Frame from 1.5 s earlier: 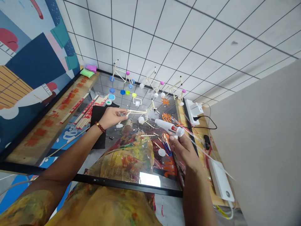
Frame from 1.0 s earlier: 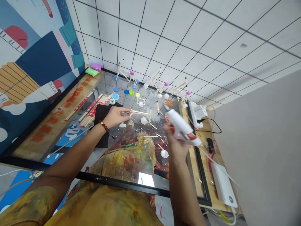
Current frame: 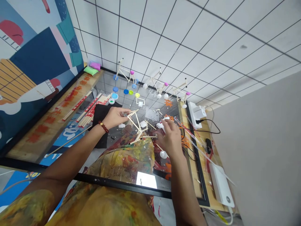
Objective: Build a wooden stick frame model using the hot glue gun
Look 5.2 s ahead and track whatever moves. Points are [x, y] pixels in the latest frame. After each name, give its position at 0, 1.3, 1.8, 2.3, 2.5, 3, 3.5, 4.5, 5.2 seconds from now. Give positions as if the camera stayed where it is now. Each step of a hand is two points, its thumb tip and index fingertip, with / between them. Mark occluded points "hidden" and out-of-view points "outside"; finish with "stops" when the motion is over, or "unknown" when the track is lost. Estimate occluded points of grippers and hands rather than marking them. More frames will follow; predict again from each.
wooden stick frame with white cap: [139, 127] [147, 118] stops
left hand: [130, 118]/[131, 114] [131, 121]/[135, 114] [129, 120]/[134, 113] [130, 120]/[134, 114] [130, 119]/[134, 112] [132, 118]/[135, 111] [133, 117]/[135, 109] [134, 120]/[136, 111] [134, 118]/[136, 112]
right hand: [158, 132]/[159, 122] [147, 118]/[148, 119] [150, 117]/[151, 118] [151, 116]/[152, 117] [151, 116]/[153, 117] [152, 115]/[153, 116] [151, 116]/[153, 118] stops

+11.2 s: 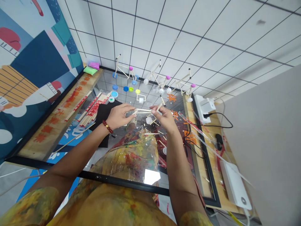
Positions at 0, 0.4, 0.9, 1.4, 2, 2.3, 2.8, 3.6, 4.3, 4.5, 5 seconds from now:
right hand: [151, 111]/[152, 112] [152, 111]/[152, 112] [151, 112]/[151, 110] [151, 111]/[152, 111] [151, 111]/[152, 112] [152, 112]/[153, 112] [152, 112]/[152, 111] [168, 111]/[172, 99] [166, 111]/[172, 103] [188, 106]/[194, 102] [187, 135]/[187, 135]

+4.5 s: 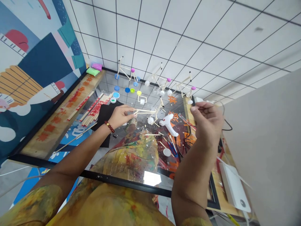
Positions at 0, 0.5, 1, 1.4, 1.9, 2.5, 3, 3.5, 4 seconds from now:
white hot glue gun: [168, 123] [168, 123] [168, 123] [168, 120] [200, 122] [153, 116] [150, 115] stops
wooden stick frame with white cap: [150, 112] [150, 112] [150, 113] [150, 113] [149, 112] [142, 113] [139, 112] stops
right hand: [189, 107]/[194, 104] [188, 137]/[187, 136] [182, 145]/[182, 142] [171, 130]/[170, 121] [189, 129]/[191, 126] [151, 124]/[150, 121] [149, 123]/[148, 119] [148, 122]/[147, 117] [149, 123]/[151, 129]

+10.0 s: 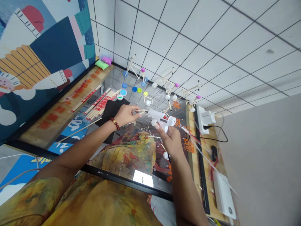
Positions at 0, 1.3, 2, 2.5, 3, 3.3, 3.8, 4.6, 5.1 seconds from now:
right hand: [156, 125]/[154, 125] [156, 125]/[155, 128] [154, 122]/[153, 121] [154, 122]/[154, 126] [153, 121]/[154, 119] [155, 124]/[155, 123] [154, 126]/[154, 129] stops

